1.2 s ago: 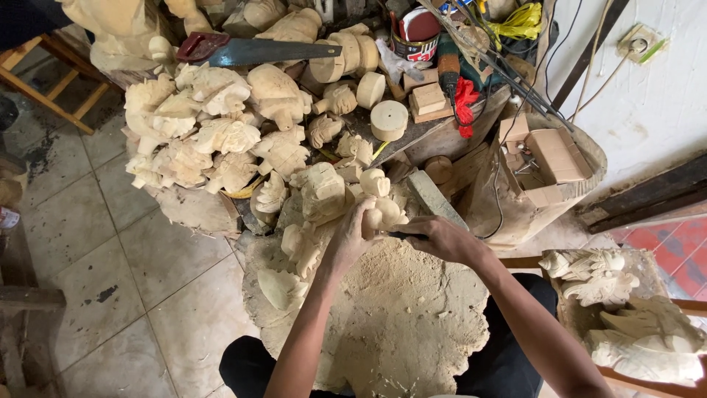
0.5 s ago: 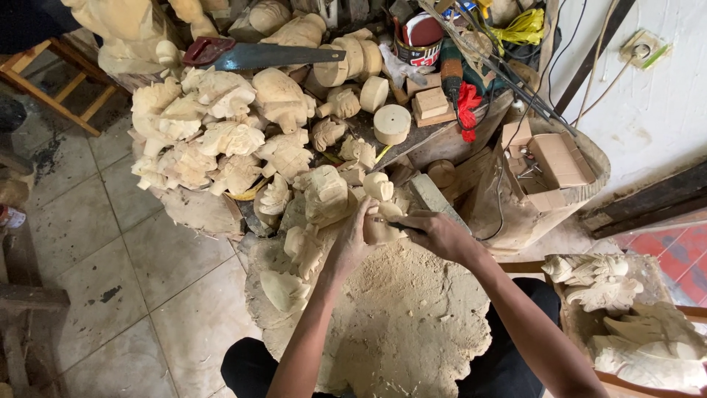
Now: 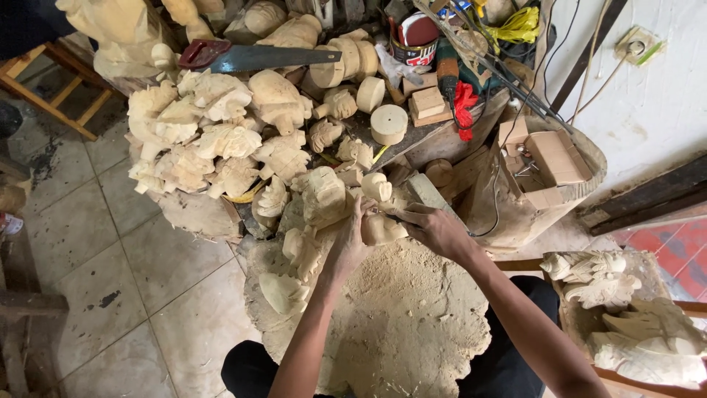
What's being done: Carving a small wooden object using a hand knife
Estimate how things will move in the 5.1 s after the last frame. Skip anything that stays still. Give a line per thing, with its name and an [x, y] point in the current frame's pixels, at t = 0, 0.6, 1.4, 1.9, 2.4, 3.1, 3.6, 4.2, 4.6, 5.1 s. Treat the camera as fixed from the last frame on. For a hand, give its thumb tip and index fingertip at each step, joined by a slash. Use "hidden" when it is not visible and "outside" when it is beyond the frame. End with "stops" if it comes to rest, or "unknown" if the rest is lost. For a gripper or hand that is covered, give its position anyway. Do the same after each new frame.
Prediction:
left hand: [376, 249]/[358, 195] [385, 247]/[361, 197] [383, 245]/[359, 196] [381, 242]/[360, 197] [384, 246]/[361, 196] [390, 244]/[376, 205] [390, 243]/[376, 202] stops
right hand: [407, 231]/[402, 226] [403, 232]/[396, 223] [402, 232]/[393, 219] [402, 235]/[395, 218] [402, 238]/[395, 226] [407, 232]/[400, 216] [411, 227]/[406, 210] [415, 228]/[407, 215] [414, 229]/[408, 219] [413, 222]/[406, 213]

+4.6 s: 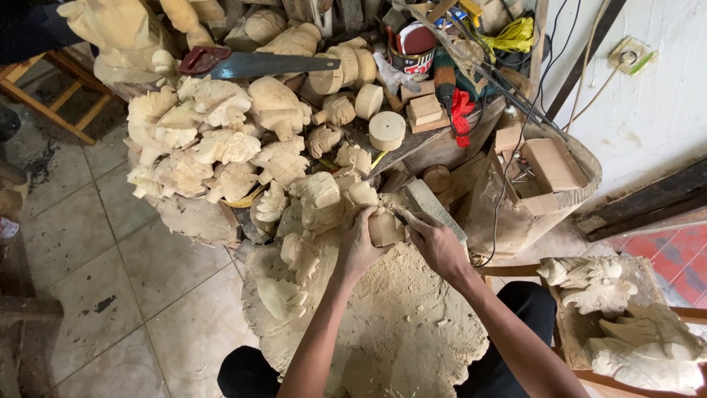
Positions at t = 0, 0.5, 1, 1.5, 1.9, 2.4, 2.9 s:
dark corded rotary carving tool: [415, 231] [417, 224] [422, 213] [424, 208] [425, 208] [423, 209] [421, 218]
right hand: [412, 236]/[405, 226] [411, 228]/[403, 220] [413, 219]/[406, 219] [413, 218]/[409, 220] [417, 220]/[409, 221] [412, 221]/[404, 221] [414, 226]/[398, 214]

